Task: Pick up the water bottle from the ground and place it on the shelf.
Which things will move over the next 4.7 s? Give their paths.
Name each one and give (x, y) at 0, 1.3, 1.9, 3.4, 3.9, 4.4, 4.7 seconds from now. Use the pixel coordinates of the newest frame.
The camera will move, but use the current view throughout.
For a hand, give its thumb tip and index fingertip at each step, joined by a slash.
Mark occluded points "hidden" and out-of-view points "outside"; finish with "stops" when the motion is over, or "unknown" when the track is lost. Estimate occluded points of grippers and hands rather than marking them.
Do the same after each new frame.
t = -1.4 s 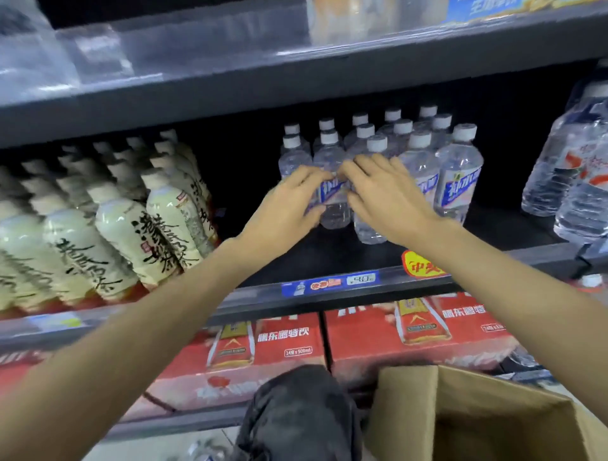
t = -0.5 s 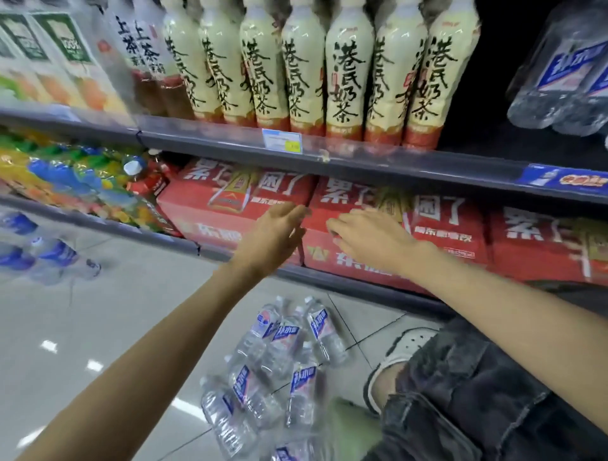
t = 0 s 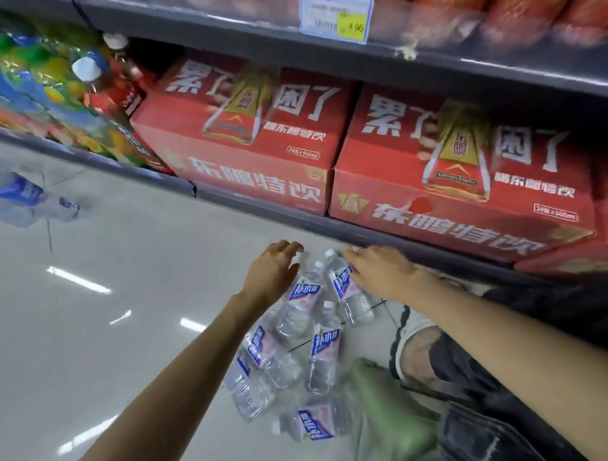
clear water bottle with blue label: (279, 298) (283, 278) (305, 250) (425, 16) hidden hidden outside
clear water bottle with blue label: (349, 288) (345, 283) (370, 267) outside hidden hidden outside
left hand: (297, 263)/(301, 247) (298, 288)/(280, 260) (320, 266)/(301, 227) (440, 85)/outside unknown
right hand: (355, 267)/(343, 248) (336, 295)/(353, 269) (361, 281)/(376, 247) outside unknown

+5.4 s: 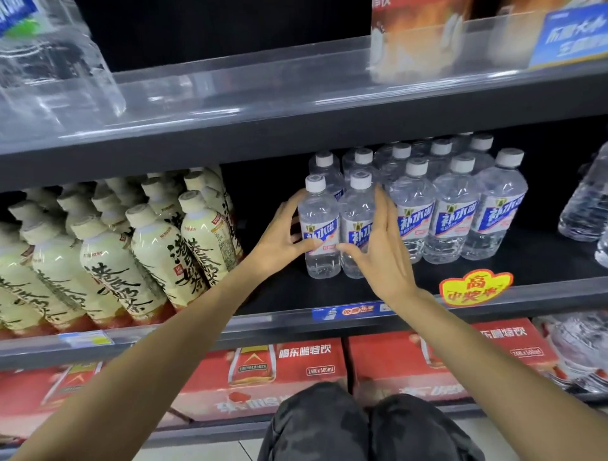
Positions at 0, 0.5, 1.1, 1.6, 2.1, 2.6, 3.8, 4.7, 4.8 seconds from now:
clear water bottle with blue label: (320, 228) (333, 221) stops
clear water bottle with blue label: (359, 226) (372, 219) (372, 204) stops
left hand: (319, 242)/(308, 191) (329, 232)/(318, 182) (316, 263)/(311, 214) (166, 386)/(174, 364) outside outside outside outside outside
right hand: (335, 243)/(373, 186) (369, 238)/(369, 185) (366, 254)/(357, 225) (189, 360)/(186, 343) outside outside outside outside outside/(160, 454)

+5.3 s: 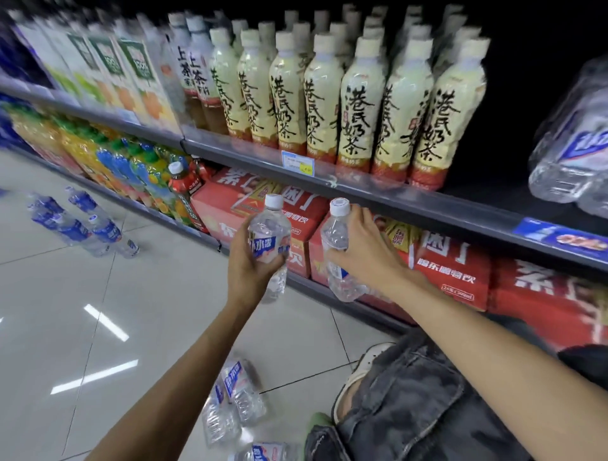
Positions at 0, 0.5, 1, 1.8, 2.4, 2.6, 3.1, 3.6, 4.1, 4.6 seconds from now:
clear water bottle with blue label: (269, 247) (365, 197) (545, 144) (578, 164) (580, 168) (575, 166) (568, 166) (575, 173) stops
clear water bottle with blue label: (342, 250) (487, 186) outside outside outside outside outside outside hidden hidden
left hand: (290, 254)/(261, 219) (397, 210)/(366, 153) outside outside outside outside outside (489, 197)/(508, 172) (288, 283)/(292, 269) (225, 356)/(227, 344)
right hand: (325, 249)/(343, 207) (451, 182)/(491, 136) outside outside outside outside outside (570, 188)/(574, 163) (309, 270)/(307, 264) (259, 345)/(260, 341)

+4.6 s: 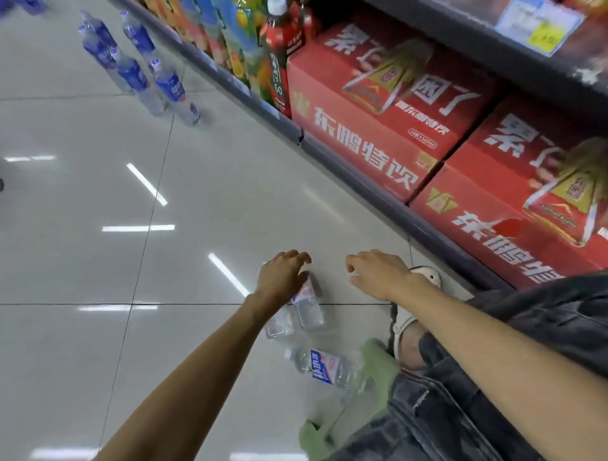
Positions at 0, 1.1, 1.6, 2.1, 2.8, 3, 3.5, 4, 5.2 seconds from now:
clear water bottle with blue label: (278, 318) (276, 294) (284, 295) (289, 297) (308, 253) (334, 224) (485, 154) hidden hidden
clear water bottle with blue label: (306, 299) (301, 289) (310, 293) (317, 294) (360, 256) (394, 237) (604, 199) hidden hidden
left hand: (308, 269)/(310, 257) (291, 293)/(262, 280) (302, 293)/(273, 276) (303, 299)/(281, 277) (322, 260)/(299, 228) (348, 235)/(325, 194) (481, 179)/(484, 99) unknown
right hand: (353, 270)/(351, 265) (286, 297)/(307, 271) (312, 299)/(321, 280) (301, 292)/(326, 280) (345, 258)/(367, 245) (377, 239)/(403, 224) (555, 196)/outside unknown

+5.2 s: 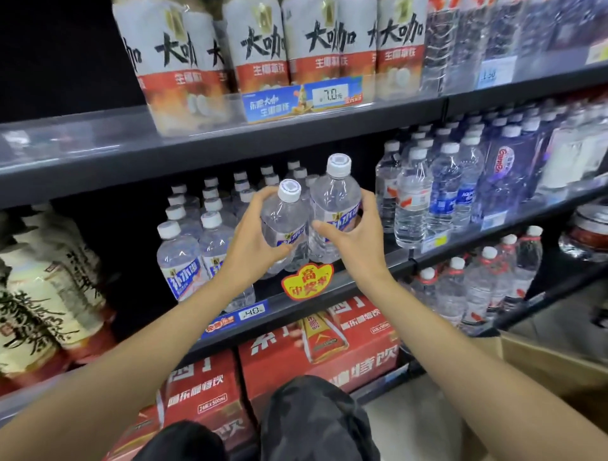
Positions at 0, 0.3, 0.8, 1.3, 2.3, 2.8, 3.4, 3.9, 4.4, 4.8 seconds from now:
clear water bottle with blue label: (285, 226) (289, 243) (290, 243) (278, 247) (261, 253) stops
clear water bottle with blue label: (334, 209) (340, 217) (329, 226) (311, 233) (294, 236) stops
left hand: (301, 242)/(284, 188) (298, 258)/(286, 210) (298, 255)/(284, 209) (286, 236)/(277, 193) (252, 240)/(258, 194) (168, 272)/(176, 229) (76, 321)/(85, 271) outside outside outside
right hand: (315, 223)/(343, 192) (322, 228)/(348, 202) (313, 237)/(335, 215) (298, 241)/(315, 224) (300, 256)/(315, 244) (299, 260)/(314, 238) (155, 311)/(159, 280) outside outside outside

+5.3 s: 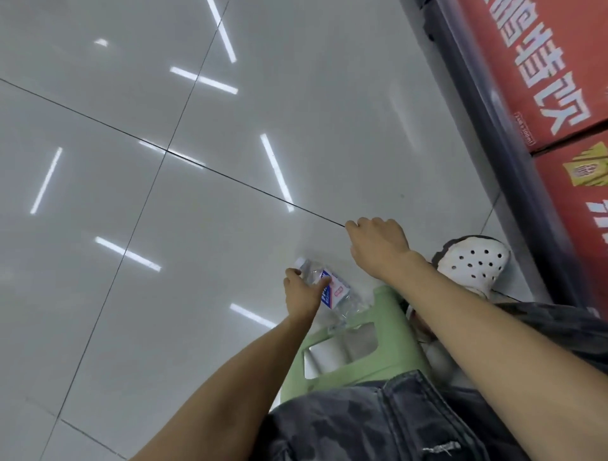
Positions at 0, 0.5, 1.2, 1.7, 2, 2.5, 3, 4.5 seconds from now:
clear water bottle with blue label: (331, 290) (335, 283) (353, 195) (430, 118) (567, 52) hidden hidden hidden
left hand: (329, 277)/(303, 273) (342, 269)/(313, 264) (369, 185)/(340, 163) (456, 112)/(423, 60) outside unknown
right hand: (360, 238)/(353, 224) (377, 240)/(370, 227) (432, 191)/(424, 177) (606, 116)/outside outside unknown

